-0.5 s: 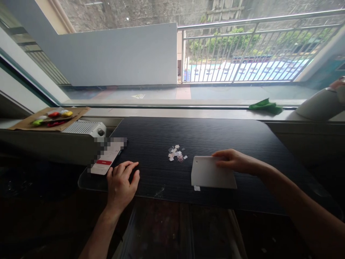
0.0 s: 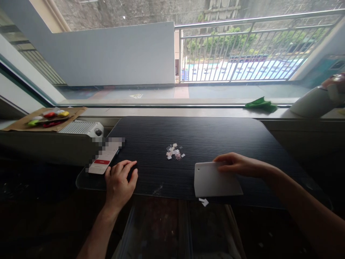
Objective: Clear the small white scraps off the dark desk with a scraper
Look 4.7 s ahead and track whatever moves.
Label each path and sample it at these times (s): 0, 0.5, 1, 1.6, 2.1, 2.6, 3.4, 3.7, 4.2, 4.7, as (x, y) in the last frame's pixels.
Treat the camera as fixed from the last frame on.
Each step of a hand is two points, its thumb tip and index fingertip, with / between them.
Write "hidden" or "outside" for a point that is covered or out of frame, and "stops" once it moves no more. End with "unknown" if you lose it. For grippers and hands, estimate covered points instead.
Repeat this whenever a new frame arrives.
white plastic scraper: (217, 180) (221, 172) (198, 156) (189, 167) (188, 174) (185, 179) (202, 181) (203, 160) (187, 163) (187, 163)
left hand: (135, 169)/(137, 163) (135, 170)/(138, 163) (137, 177)/(141, 168) (137, 177)/(141, 168) (138, 177)/(141, 167) (137, 178)/(142, 167) (155, 170)/(161, 165) (161, 168)/(166, 163) (153, 176)/(159, 170) (160, 173)/(165, 166)
right hand: (217, 171)/(211, 169) (226, 162)/(220, 160) (205, 151)/(200, 148) (198, 157)/(193, 154) (193, 166)/(189, 164) (188, 170)/(184, 168) (208, 173)/(202, 168) (210, 156)/(206, 152) (194, 157)/(189, 153) (194, 156)/(189, 154)

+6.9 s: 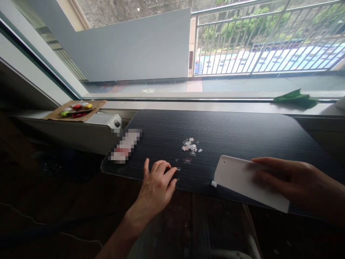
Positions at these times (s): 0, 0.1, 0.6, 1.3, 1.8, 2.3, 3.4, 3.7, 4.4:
white plastic scraper: (251, 182) (248, 175) (242, 169) (243, 179) (238, 162) (207, 160) (203, 170) (215, 165) (204, 157)
small white scrap: (214, 184) (214, 184) (214, 184) (221, 200) hidden hidden hidden hidden hidden
left hand: (172, 178)/(177, 170) (169, 177)/(175, 170) (164, 181)/(170, 173) (163, 183)/(169, 173) (166, 182)/(172, 174) (166, 182)/(173, 173) (162, 184)/(169, 175) stops
right hand: (250, 170)/(242, 165) (254, 167)/(244, 163) (248, 160)/(240, 160) (245, 169)/(237, 169) (246, 158)/(237, 154) (216, 157)/(208, 153) (212, 164)/(204, 161) (222, 158)/(215, 154) (210, 152)/(204, 150)

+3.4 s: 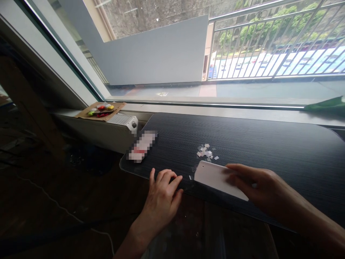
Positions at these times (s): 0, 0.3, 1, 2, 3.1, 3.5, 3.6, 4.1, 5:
white plastic scraper: (221, 179) (234, 175) (222, 166) (212, 181) (231, 178) (226, 168) (220, 171) (235, 173) (270, 194)
right hand: (231, 174)/(222, 170) (243, 169)/(234, 164) (228, 160)/(221, 158) (219, 173)/(214, 174) (242, 180)/(233, 171) (236, 170)/(227, 164) (234, 170)/(225, 164) (249, 170)/(241, 162) (281, 178)/(268, 176)

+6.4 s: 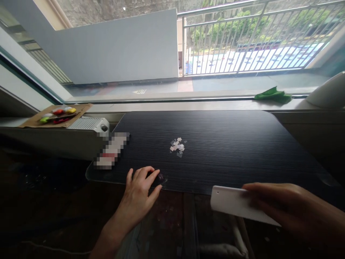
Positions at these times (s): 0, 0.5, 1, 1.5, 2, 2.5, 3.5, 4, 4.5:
white plastic scraper: (244, 204) (197, 163) (183, 172) (183, 186) (182, 176) (198, 153) (207, 145) (205, 145) (201, 150)
left hand: (156, 183)/(160, 172) (149, 189)/(155, 176) (147, 191)/(154, 177) (143, 190)/(154, 176) (145, 190)/(154, 176) (162, 160)/(168, 156) stops
right hand: (248, 197)/(237, 192) (204, 156)/(200, 154) (187, 164)/(185, 166) (187, 178)/(182, 178) (202, 184)/(187, 179) (204, 159)/(204, 158) (212, 150)/(212, 150) (211, 151)/(212, 153) (210, 154)/(210, 157)

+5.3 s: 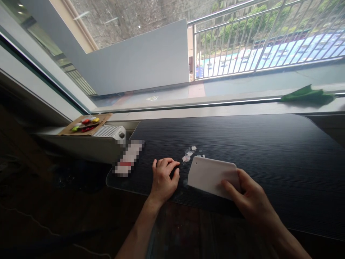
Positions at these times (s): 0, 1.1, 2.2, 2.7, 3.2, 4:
white plastic scraper: (213, 177) (208, 188) (206, 165) (211, 170) (198, 173) (184, 171)
left hand: (176, 169)/(180, 166) (175, 168)/(180, 166) (175, 168)/(180, 166) (173, 167)/(179, 164) (165, 163)/(172, 158) (146, 201)/(153, 186)
right hand: (224, 178)/(224, 175) (217, 189)/(219, 190) (214, 172)/(213, 171) (220, 176)/(220, 177) (206, 176)/(207, 177) (190, 172)/(192, 173)

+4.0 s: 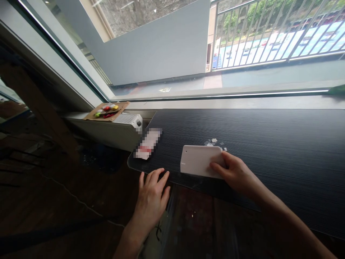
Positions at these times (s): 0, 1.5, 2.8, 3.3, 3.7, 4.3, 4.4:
white plastic scraper: (203, 161) (220, 172) (221, 171) (219, 173) (218, 172) (221, 175) (222, 176)
left hand: (163, 185)/(169, 172) (164, 187)/(170, 173) (164, 186)/(169, 173) (164, 186)/(169, 173) (167, 186)/(172, 174) (179, 185)/(185, 172) (179, 186)/(186, 172)
right hand: (210, 163)/(211, 164) (228, 173)/(228, 175) (231, 173)/(231, 174) (229, 174)/(229, 175) (229, 174)/(227, 174) (232, 177)/(232, 178) (232, 177)/(232, 178)

